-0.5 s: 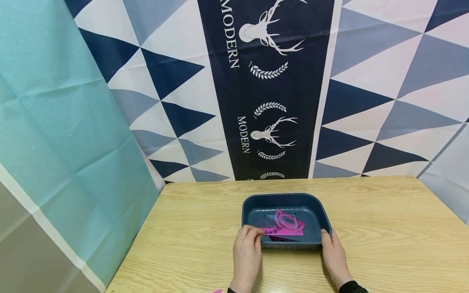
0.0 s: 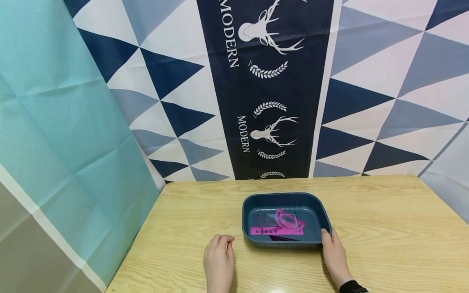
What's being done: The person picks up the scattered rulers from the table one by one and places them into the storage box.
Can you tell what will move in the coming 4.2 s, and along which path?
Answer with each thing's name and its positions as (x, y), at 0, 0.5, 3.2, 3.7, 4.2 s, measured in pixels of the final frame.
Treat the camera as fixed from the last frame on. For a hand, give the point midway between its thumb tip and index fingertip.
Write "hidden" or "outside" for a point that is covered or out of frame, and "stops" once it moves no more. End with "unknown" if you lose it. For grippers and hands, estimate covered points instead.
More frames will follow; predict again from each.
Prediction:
left hand: (240, 242) (228, 261) unknown

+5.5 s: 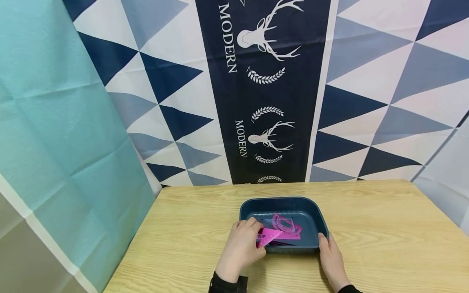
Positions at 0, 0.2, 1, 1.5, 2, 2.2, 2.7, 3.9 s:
pink triangle ruler: (267, 236) (271, 231) (277, 227) (276, 230) (270, 234) (268, 234) (263, 232) (263, 232)
left hand: (269, 238) (273, 231) (279, 227) (280, 229) (274, 231) (270, 230) (250, 227) unknown

